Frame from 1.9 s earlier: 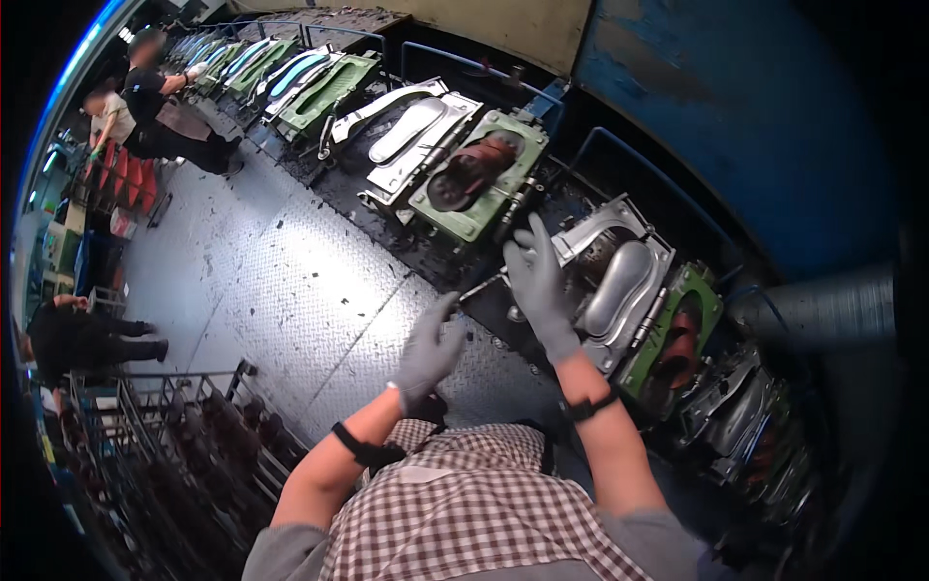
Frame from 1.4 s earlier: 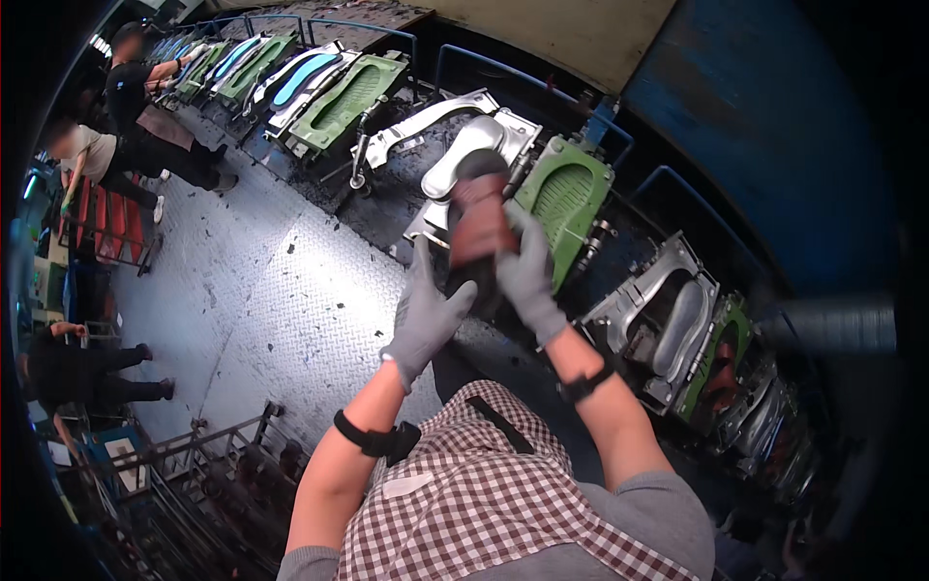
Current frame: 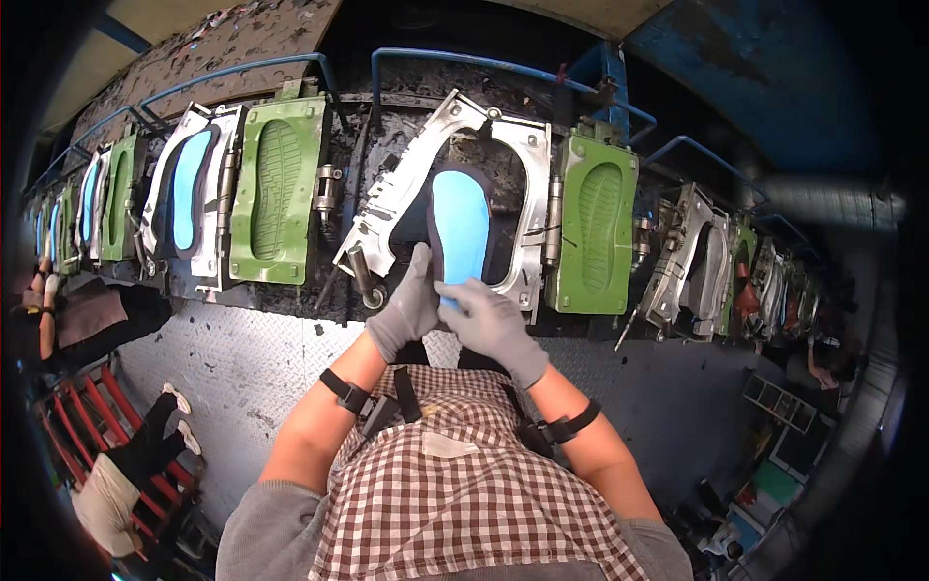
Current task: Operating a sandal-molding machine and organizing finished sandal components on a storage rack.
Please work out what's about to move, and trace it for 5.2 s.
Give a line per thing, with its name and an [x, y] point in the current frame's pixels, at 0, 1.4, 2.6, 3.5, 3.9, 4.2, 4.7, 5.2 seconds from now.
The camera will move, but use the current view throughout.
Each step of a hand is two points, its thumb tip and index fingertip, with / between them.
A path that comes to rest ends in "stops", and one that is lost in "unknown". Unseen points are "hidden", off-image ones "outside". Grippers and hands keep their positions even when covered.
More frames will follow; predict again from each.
brown sandal upper with blue insole: [459, 232] [493, 205] stops
brown sandal upper with blue insole: [746, 295] [735, 286] [696, 283] [711, 271] stops
brown sandal upper with blue insole: [789, 308] [789, 308] [789, 308] [789, 308] [789, 308] [789, 308] [793, 300] [789, 280]
left hand: [421, 240]/[461, 247] [637, 281]/[640, 251] [680, 335]/[674, 312] [701, 247]/[683, 221] [706, 292]/[693, 271] [762, 343]/[770, 335] [765, 306]/[756, 294] [762, 297]/[755, 291]
right hand: [450, 301]/[448, 284] [733, 326]/[741, 332] [687, 338]/[684, 324] [708, 268]/[712, 247] [769, 312]/[769, 312] [775, 326]/[768, 324] [790, 327]/[790, 321] [779, 302]/[782, 293]

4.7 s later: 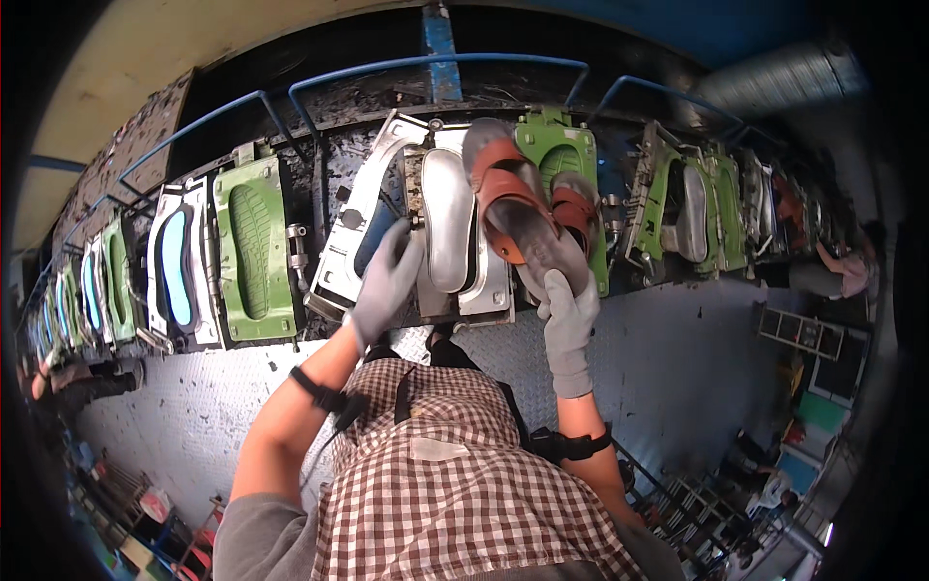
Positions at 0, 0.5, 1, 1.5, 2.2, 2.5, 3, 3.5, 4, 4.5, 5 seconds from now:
brown sandal upper with blue insole: [515, 203] [445, 166] [444, 229] [448, 237] [458, 212] stops
brown sandal upper with blue insole: [573, 212] [573, 212] [573, 212] [573, 212] [573, 212] [646, 215] [721, 190] [694, 190] [690, 225] [692, 208] [706, 206]
left hand: [419, 250]/[411, 232] [418, 232]/[426, 224] [407, 238]/[418, 231] [445, 202]/[426, 172] [548, 251]/[510, 205] [634, 227]/[626, 190] [685, 205]/[670, 199] [677, 277]/[662, 260] [684, 222]/[670, 207] [675, 190]/[649, 166] [733, 221]/[727, 198]
right hand: [551, 271]/[560, 254] [466, 225]/[460, 203] [432, 303]/[436, 291] [455, 253]/[473, 232] [589, 248]/[600, 213] [661, 255]/[655, 235] [725, 214]/[725, 198] [678, 235]/[676, 225] [682, 231]/[684, 212] [683, 212]/[686, 196] [784, 222]/[791, 219]

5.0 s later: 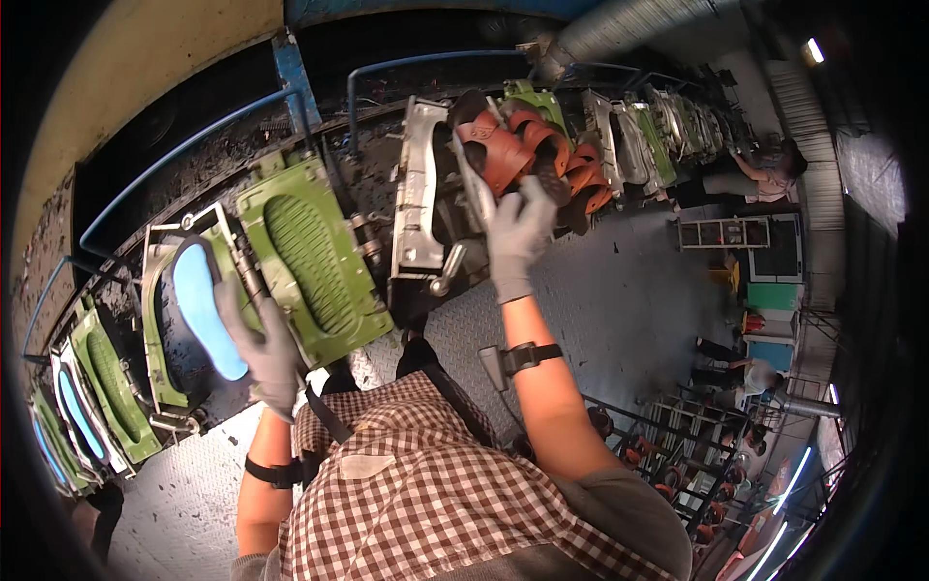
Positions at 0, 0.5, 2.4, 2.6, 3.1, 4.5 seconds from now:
brown sandal upper with blue insole: [491, 145] [489, 151] [483, 164] [482, 212] [489, 214] [506, 166]
brown sandal upper with blue insole: [543, 148] [545, 141] [652, 121] [652, 121] [652, 121] [659, 126]
left hand: [271, 301]/[240, 275] [483, 187]/[448, 157] [456, 219]/[456, 213] [450, 260]/[465, 247] [445, 229]/[453, 218] [627, 168]/[611, 144]
right hand: [511, 192]/[527, 179] [555, 162]/[570, 150] [497, 221]/[483, 200] [506, 271]/[492, 253] [510, 256]/[496, 232] [632, 160]/[633, 166]

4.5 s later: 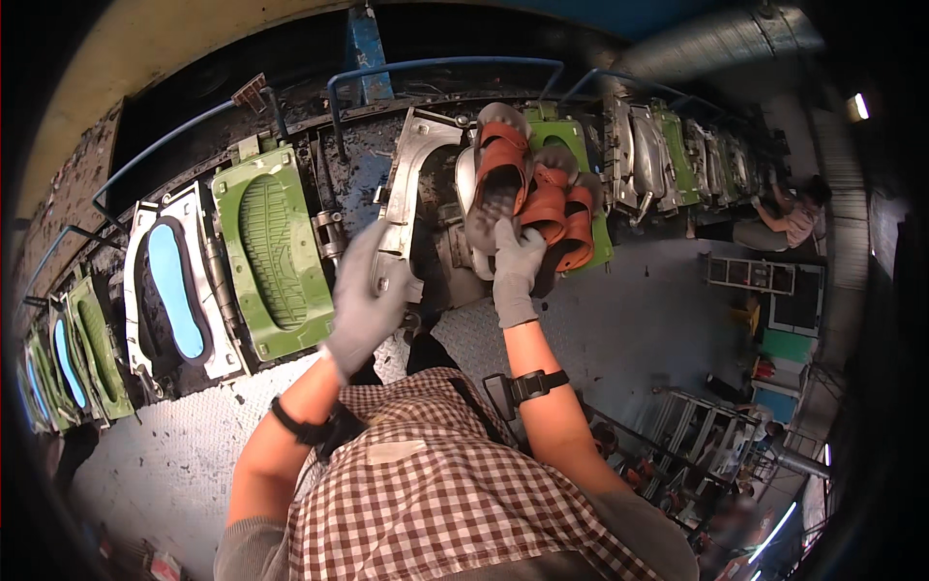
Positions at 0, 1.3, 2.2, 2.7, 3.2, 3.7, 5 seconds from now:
brown sandal upper with blue insole: [499, 171] [490, 192] [559, 155] [487, 193] [482, 250] [494, 220] [498, 202]
brown sandal upper with blue insole: [546, 200] [674, 156] [680, 157] [680, 157] [680, 157] [680, 157] [682, 174]
brown sandal upper with blue insole: [578, 225] [688, 157] [691, 174] stops
left hand: [397, 267]/[373, 222] [459, 227]/[444, 210] [467, 198]/[460, 203] [494, 310]/[478, 294] [470, 307]/[457, 289] [475, 202]/[446, 182] [622, 237]/[619, 231]
right hand: [504, 225]/[509, 233] [678, 168]/[682, 165] [555, 189]/[556, 167] [464, 254]/[451, 244] [491, 270]/[477, 253] [494, 233]/[495, 201] [672, 196]/[665, 194]

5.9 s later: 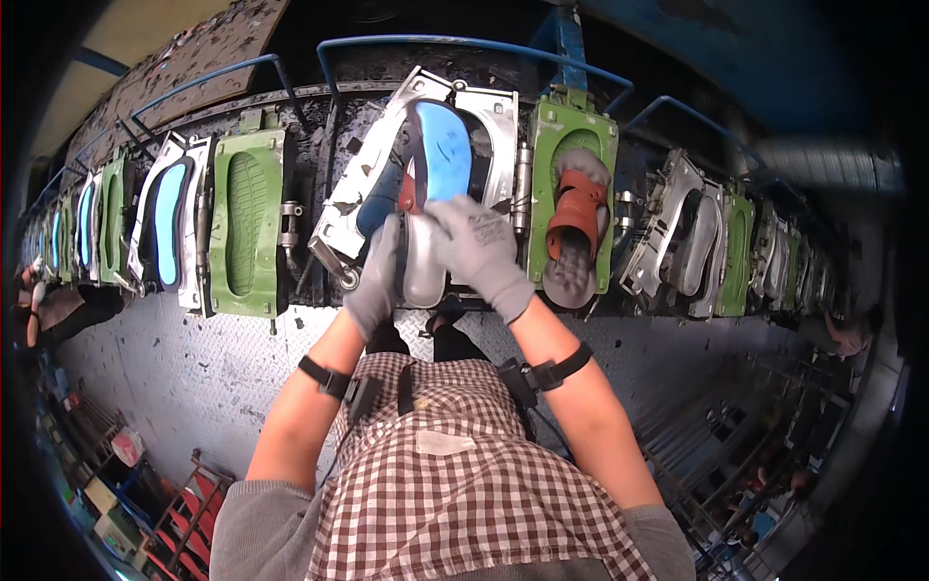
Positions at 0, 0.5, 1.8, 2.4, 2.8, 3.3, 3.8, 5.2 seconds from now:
brown sandal upper with blue insole: [441, 163] [429, 226] [466, 178] stops
brown sandal upper with blue insole: [576, 225] [576, 225] [621, 219] [677, 237] [731, 251] [713, 225] [693, 260] [705, 244]
left hand: [400, 214]/[428, 217] [422, 194]/[412, 181] [457, 191]/[451, 185] [634, 216]/[655, 214] [700, 228]/[681, 210] [689, 257]/[676, 245] [668, 324]/[660, 310] [694, 243]/[673, 216]
right hand: [436, 233]/[433, 215] [455, 236]/[470, 213] [601, 254]/[636, 220] [690, 290]/[706, 263] [736, 277]/[734, 267] [698, 245]/[696, 234] [675, 304]/[669, 289] [704, 199]/[702, 200]

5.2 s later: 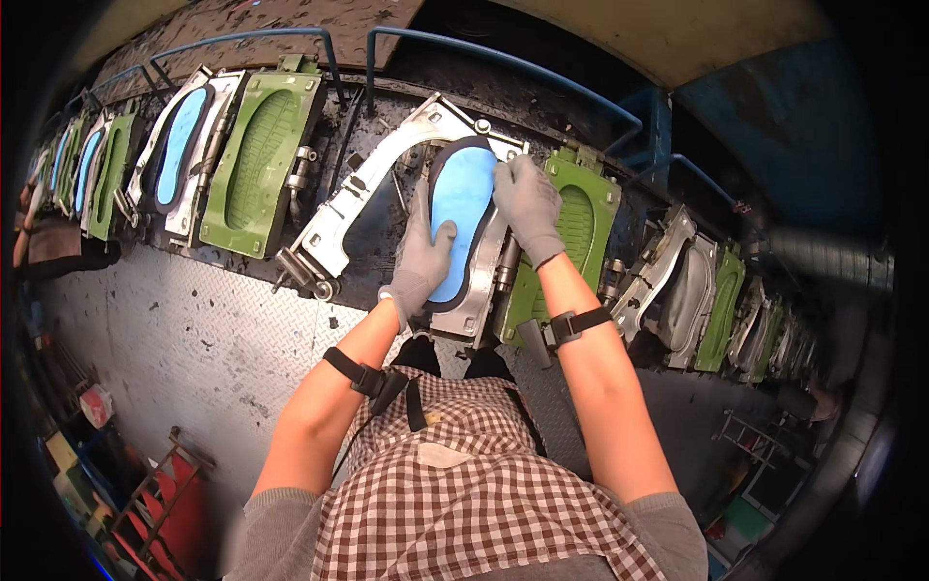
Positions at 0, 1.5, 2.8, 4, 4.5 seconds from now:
silver hinged mold frame: [357, 189] [409, 223] [404, 216] stops
left hand: [451, 222]/[418, 182] [421, 289]/[437, 266] [362, 328]/[358, 310] [368, 237]/[369, 218] [549, 340]/[572, 316]
right hand: [498, 165]/[509, 171] [445, 294]/[442, 274] [459, 200]/[469, 178] [432, 169]/[439, 158] [661, 245]/[666, 235]

